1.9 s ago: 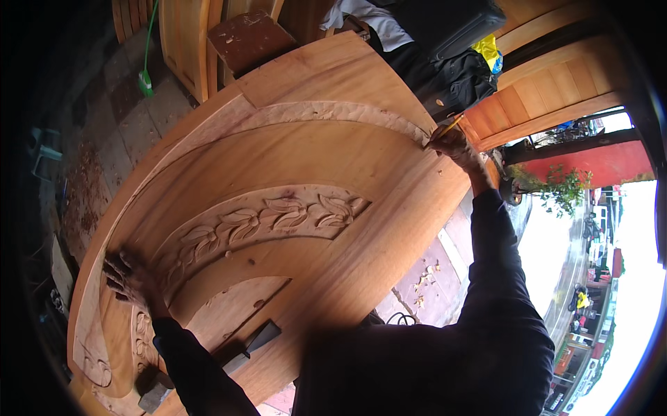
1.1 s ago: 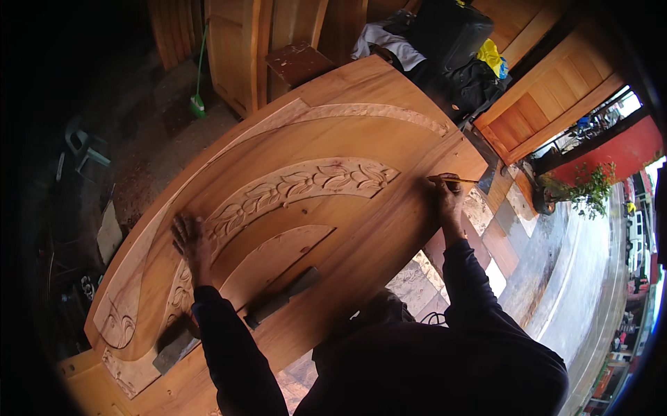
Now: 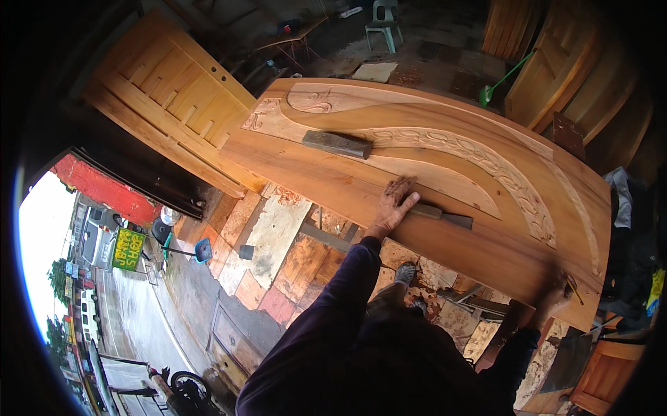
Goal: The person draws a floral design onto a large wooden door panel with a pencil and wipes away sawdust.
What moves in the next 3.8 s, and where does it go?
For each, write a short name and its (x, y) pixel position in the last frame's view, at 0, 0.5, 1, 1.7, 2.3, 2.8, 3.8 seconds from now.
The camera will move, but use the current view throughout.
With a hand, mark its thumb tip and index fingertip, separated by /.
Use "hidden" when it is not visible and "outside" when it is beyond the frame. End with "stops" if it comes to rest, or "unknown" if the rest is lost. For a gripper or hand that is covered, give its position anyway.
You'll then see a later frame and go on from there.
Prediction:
wide chisel with wooden handle: (438, 215) (444, 205) (442, 190) (438, 197) (438, 197) (438, 197) (341, 174)
dark wooden mallet block: (337, 145) (337, 145) (337, 145) (340, 149) (388, 158) (343, 126) (337, 123)
left hand: (413, 193)/(408, 180) (433, 214)/(426, 186) (434, 205)/(426, 178) (341, 138)/(315, 133) (388, 146)/(362, 124) (349, 112)/(331, 104) (339, 191)/(344, 172)

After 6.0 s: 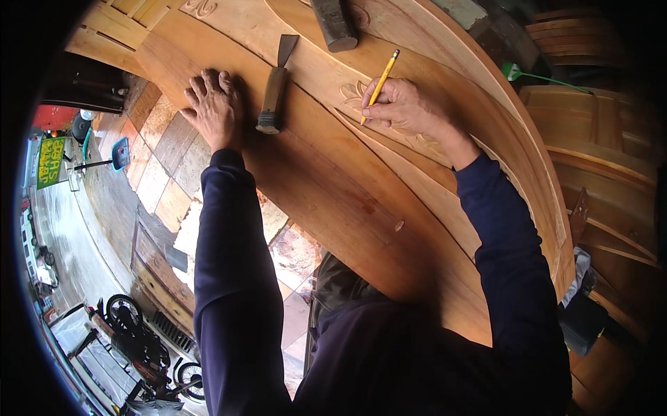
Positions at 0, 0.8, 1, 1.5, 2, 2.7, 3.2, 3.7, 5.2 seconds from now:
yellow pencil: (380, 85) (376, 88) (381, 90) (384, 91) (436, 94) (429, 109) (391, 88) (380, 87) (444, 125)
right hand: (363, 112)/(363, 107) (361, 117)/(362, 112) (366, 117)/(366, 113) (369, 120)/(372, 116) (412, 109)/(414, 107) (403, 121)/(400, 115) (371, 109)/(368, 108) (361, 113)/(362, 112) (431, 153)/(430, 149)

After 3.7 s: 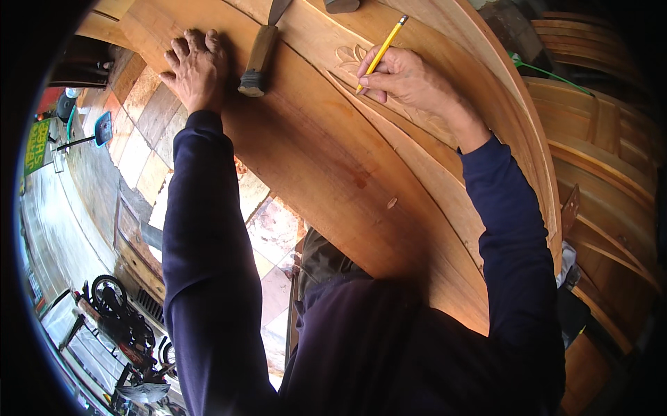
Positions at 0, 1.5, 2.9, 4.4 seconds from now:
yellow pencil: (381, 53) (447, 100) (406, 72) (511, 161)
left hand: (214, 35)/(188, 30) (212, 40)/(188, 33) (215, 37)/(187, 33) (200, 41)/(184, 33)
right hand: (359, 78)/(359, 78) (431, 128)/(429, 124) (388, 100)/(387, 96) (493, 176)/(493, 174)

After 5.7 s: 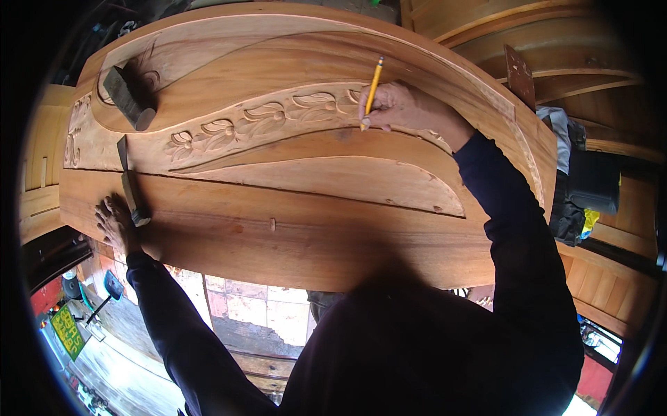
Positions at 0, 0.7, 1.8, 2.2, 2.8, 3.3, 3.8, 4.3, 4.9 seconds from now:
yellow pencil: (372, 93) (437, 109) (502, 173) (507, 187) (512, 209) (513, 215) (428, 214) (430, 202) (309, 198)
left hand: (113, 202)/(103, 199) (113, 203)/(103, 199) (112, 198)/(102, 199) (111, 198)/(102, 195) (109, 199)/(99, 195) (119, 188)/(107, 188) (118, 187)/(106, 191) (136, 198)/(118, 192) (157, 251)/(137, 233)
right hand: (364, 121)/(363, 119) (424, 133)/(422, 130) (484, 184)/(485, 182) (491, 196)/(491, 194) (496, 216)/(497, 214) (501, 221)/(501, 219) (409, 216)/(414, 214) (407, 194)/(410, 193) (285, 197)/(287, 194)

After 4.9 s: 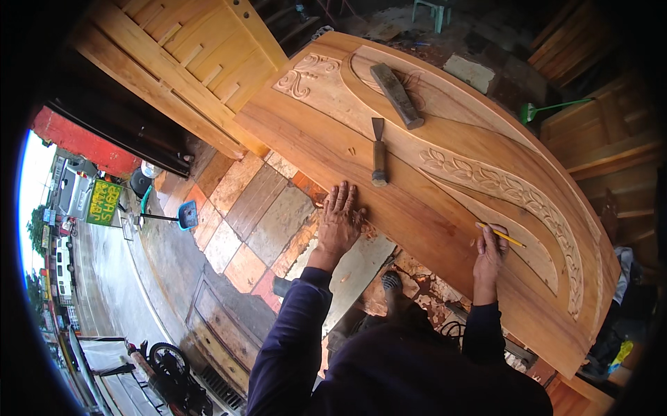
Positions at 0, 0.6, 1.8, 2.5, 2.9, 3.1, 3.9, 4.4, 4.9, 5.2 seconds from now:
yellow pencil: (502, 235) (476, 212) (474, 233) (479, 229) (477, 232) (478, 235) (467, 242) (462, 242) (461, 253) (461, 256)
left hand: (362, 209)/(353, 185) (269, 243)/(270, 239) (286, 274)/(288, 261) (307, 140)/(305, 116) (352, 133)/(351, 112) (353, 134)/(351, 112) (357, 150)/(361, 125) (353, 144)/(359, 123) (415, 122)/(430, 109) (431, 116)/(439, 114)
right hand: (489, 228)/(490, 227) (459, 202)/(461, 201) (462, 215)/(464, 215) (465, 210)/(466, 211) (467, 215)/(469, 215) (468, 218)/(471, 218) (461, 224)/(463, 225) (454, 219)/(456, 221) (458, 230)/(460, 233) (458, 235)/(460, 236)

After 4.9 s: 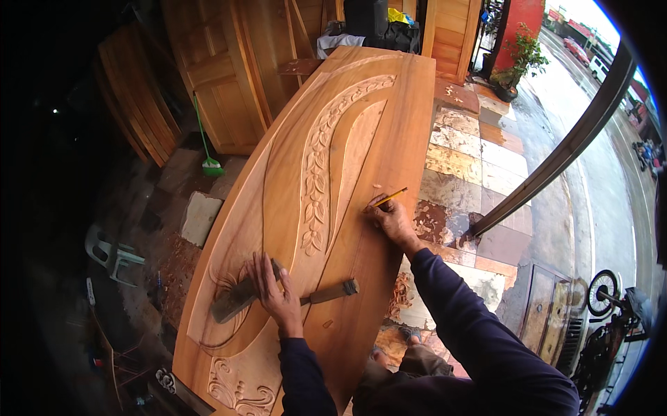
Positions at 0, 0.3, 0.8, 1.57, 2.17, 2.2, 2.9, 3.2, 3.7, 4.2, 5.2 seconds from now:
yellow pencil: (388, 199) (390, 198) (368, 221) (365, 219) (367, 204) (368, 205) (367, 196) (368, 170) (365, 183) (368, 140) (369, 141)
left hand: (280, 271)/(262, 257) (263, 258)/(257, 250) (260, 253)/(255, 243) stops
right hand: (369, 208)/(370, 206) (372, 207)/(372, 205) (350, 227)/(353, 227) (345, 227)/(348, 229) (349, 215)/(352, 216) (349, 216)/(353, 217) (350, 205)/(351, 206) (353, 179)/(353, 180) (350, 190)/(350, 192) (355, 149)/(353, 150) (356, 150)/(354, 152)

